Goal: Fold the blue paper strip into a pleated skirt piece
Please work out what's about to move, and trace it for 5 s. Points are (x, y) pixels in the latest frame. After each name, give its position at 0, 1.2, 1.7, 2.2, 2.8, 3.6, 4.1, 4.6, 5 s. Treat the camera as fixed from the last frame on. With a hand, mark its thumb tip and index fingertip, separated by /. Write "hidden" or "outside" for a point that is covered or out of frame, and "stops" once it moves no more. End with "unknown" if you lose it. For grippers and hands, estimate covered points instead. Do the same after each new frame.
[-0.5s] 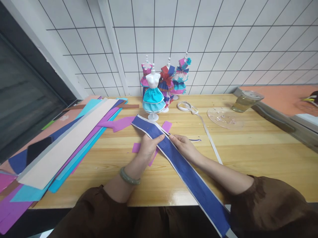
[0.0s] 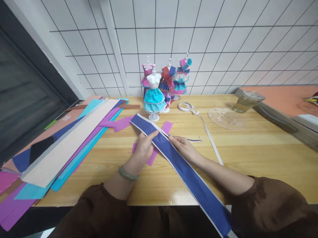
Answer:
left hand: (158, 132)/(154, 127) (165, 136)/(160, 130) (166, 136)/(161, 129) (166, 136)/(161, 129) (167, 136)/(161, 130) (167, 136)/(161, 130) (158, 130)/(154, 127) (157, 130)/(151, 126) (151, 127)/(145, 124)

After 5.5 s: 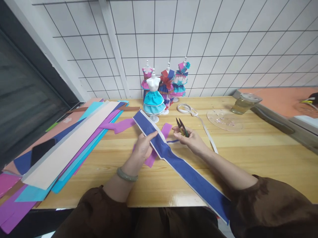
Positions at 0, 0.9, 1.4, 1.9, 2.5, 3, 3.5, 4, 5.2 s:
blue paper strip with white edges: (178, 165) (182, 165) (179, 161) (180, 165) (178, 162) (177, 167) (177, 166) (176, 165) (172, 169)
small black thread snips: (182, 128) (188, 126) (177, 137) (185, 127) (183, 128) (195, 119) (202, 114) (176, 147) (175, 152)
thin blue and white paper trimming: (173, 141) (182, 140) (167, 142) (176, 142) (173, 137) (182, 128) (184, 130) stops
left hand: (158, 132)/(156, 129) (167, 137)/(165, 136) (158, 132)/(154, 128) (157, 131)/(153, 128) (157, 130)/(152, 127) (164, 136)/(161, 132) (157, 131)/(153, 128) (157, 132)/(153, 129) (166, 139)/(160, 131)
right hand: (175, 135)/(173, 132) (183, 129)/(179, 126) (171, 149)/(174, 144) (177, 138)/(179, 135) (177, 137)/(178, 136) (190, 124)/(191, 123) (198, 115)/(194, 120) (174, 140)/(173, 151) (170, 137)/(172, 153)

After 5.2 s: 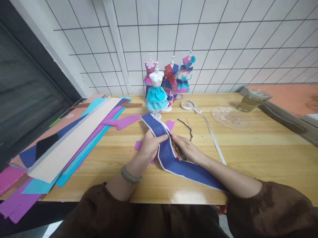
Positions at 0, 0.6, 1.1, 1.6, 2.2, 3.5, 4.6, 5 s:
blue paper strip with white edges: (175, 167) (175, 166) (175, 166) (175, 166) (176, 167) (168, 162) stops
small black thread snips: (178, 149) (174, 142) (173, 139) (172, 136) stops

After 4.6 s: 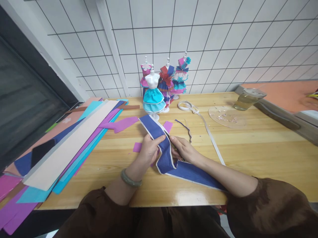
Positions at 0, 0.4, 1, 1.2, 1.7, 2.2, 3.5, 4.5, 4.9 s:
blue paper strip with white edges: (166, 165) (166, 164) (164, 165) (164, 165) (164, 166) (164, 166) (168, 170) stops

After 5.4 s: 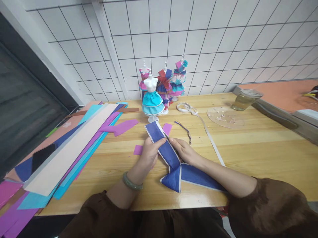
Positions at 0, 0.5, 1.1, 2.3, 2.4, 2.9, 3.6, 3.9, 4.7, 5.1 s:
blue paper strip with white edges: (172, 178) (173, 178) (171, 181) (170, 186) (171, 186) (171, 186) (170, 191) (170, 191) (171, 193) (172, 197)

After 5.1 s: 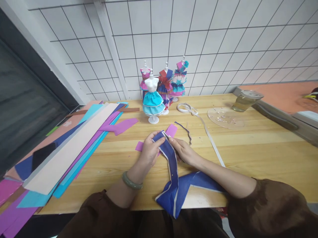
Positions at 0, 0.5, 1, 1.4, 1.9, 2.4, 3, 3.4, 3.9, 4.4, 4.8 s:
blue paper strip with white edges: (172, 197) (172, 197) (173, 201) (173, 202) (173, 204) (167, 220) stops
small black thread snips: (168, 137) (168, 137) (168, 135) (168, 136) (170, 135) (178, 142) (173, 143) (172, 141) stops
left hand: (166, 138)/(162, 132) (166, 138)/(163, 132) (168, 139)/(164, 133) (169, 140)/(165, 133) (169, 140)/(166, 134) (173, 146)/(174, 145) stops
right hand: (170, 139)/(170, 150) (169, 139)/(170, 149) (171, 138)/(170, 147) (171, 138)/(170, 148) (172, 136)/(172, 147) (181, 140)/(177, 149) (176, 142)/(175, 149) (177, 142)/(175, 149) (176, 140)/(175, 148) (175, 140)/(174, 147) (176, 139)/(175, 145)

